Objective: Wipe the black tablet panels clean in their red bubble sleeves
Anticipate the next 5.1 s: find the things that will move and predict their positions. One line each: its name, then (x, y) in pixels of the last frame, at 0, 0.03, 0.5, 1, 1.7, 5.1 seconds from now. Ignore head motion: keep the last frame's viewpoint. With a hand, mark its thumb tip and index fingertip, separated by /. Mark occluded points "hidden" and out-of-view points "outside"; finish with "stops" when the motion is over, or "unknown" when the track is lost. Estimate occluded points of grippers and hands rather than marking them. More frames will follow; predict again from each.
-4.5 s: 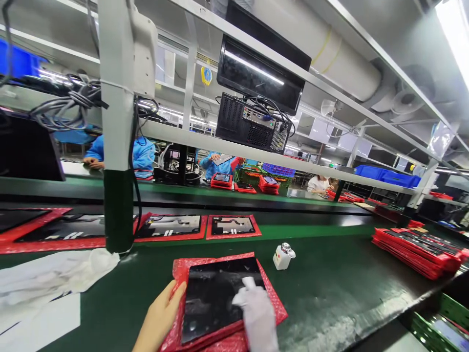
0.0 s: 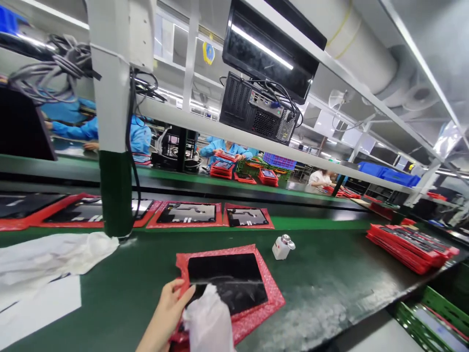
black tablet panel: (226, 284) (226, 284) (227, 288) (236, 262) (237, 254) (223, 290)
small white wiping cloth: (203, 304) (200, 306) (247, 248) (251, 235) (246, 226) (191, 282)
red bubble sleeve: (230, 291) (231, 292) (227, 295) (218, 305) (226, 311) (260, 304)
left hand: (195, 283)/(185, 284) (196, 284)/(185, 281) (198, 289)/(194, 270) (190, 291)/(194, 274) (193, 295)/(195, 286) (176, 305)/(172, 285)
right hand: (208, 300)/(206, 299) (201, 309)/(197, 309) (245, 251)/(243, 254) (248, 236)/(249, 242) (245, 228)/(245, 235) (191, 280)/(192, 287)

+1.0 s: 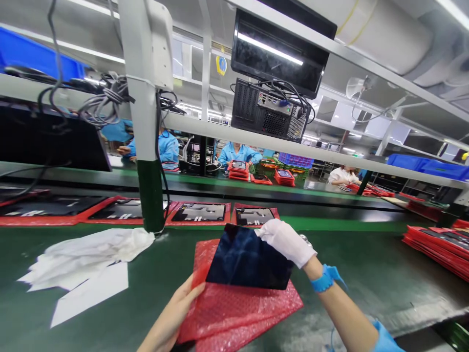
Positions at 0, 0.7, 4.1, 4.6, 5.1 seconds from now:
black tablet panel: (249, 258) (251, 251) (240, 285) (240, 285) (245, 281)
small white wiping cloth: (264, 233) (259, 224) (211, 275) (215, 298) (218, 302)
red bubble sleeve: (231, 296) (239, 304) (271, 300) stops
left hand: (208, 282)/(212, 267) (211, 286)/(214, 278) (198, 294)/(195, 276) (200, 287)/(196, 278) (225, 272)/(224, 270)
right hand: (260, 234)/(262, 239) (259, 226)/(259, 233) (212, 273)/(213, 279) (223, 303)/(220, 300) (221, 286)/(217, 287)

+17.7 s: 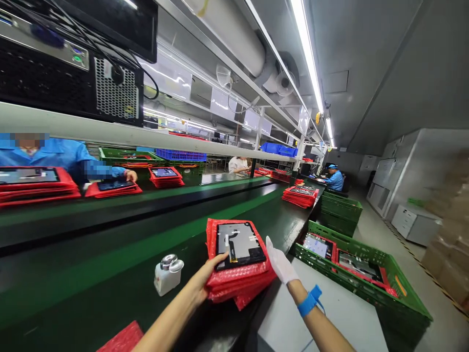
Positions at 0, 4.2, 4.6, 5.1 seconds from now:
small white wiping cloth: hidden (196, 253) (184, 258) (183, 254)
stack of panels in red sleeves: (238, 256) outside stops

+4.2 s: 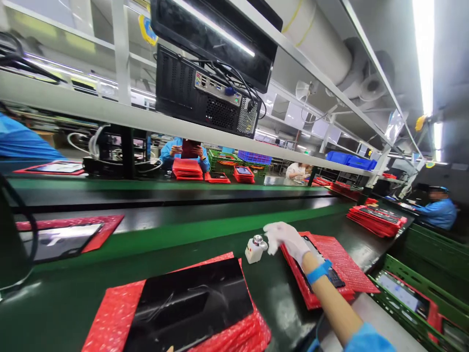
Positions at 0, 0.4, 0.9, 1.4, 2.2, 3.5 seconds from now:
small white wiping cloth: (272, 240) (260, 240) (260, 237) (274, 222) (266, 232) (237, 274)
stack of panels in red sleeves: (198, 311) (198, 311) (198, 311) (198, 311) (198, 311) (173, 341)
right hand: (268, 231)/(271, 226) (259, 239)/(260, 244) (256, 235)/(257, 242) (270, 222)/(267, 226) (265, 229)/(260, 234) (219, 287)/(214, 292)

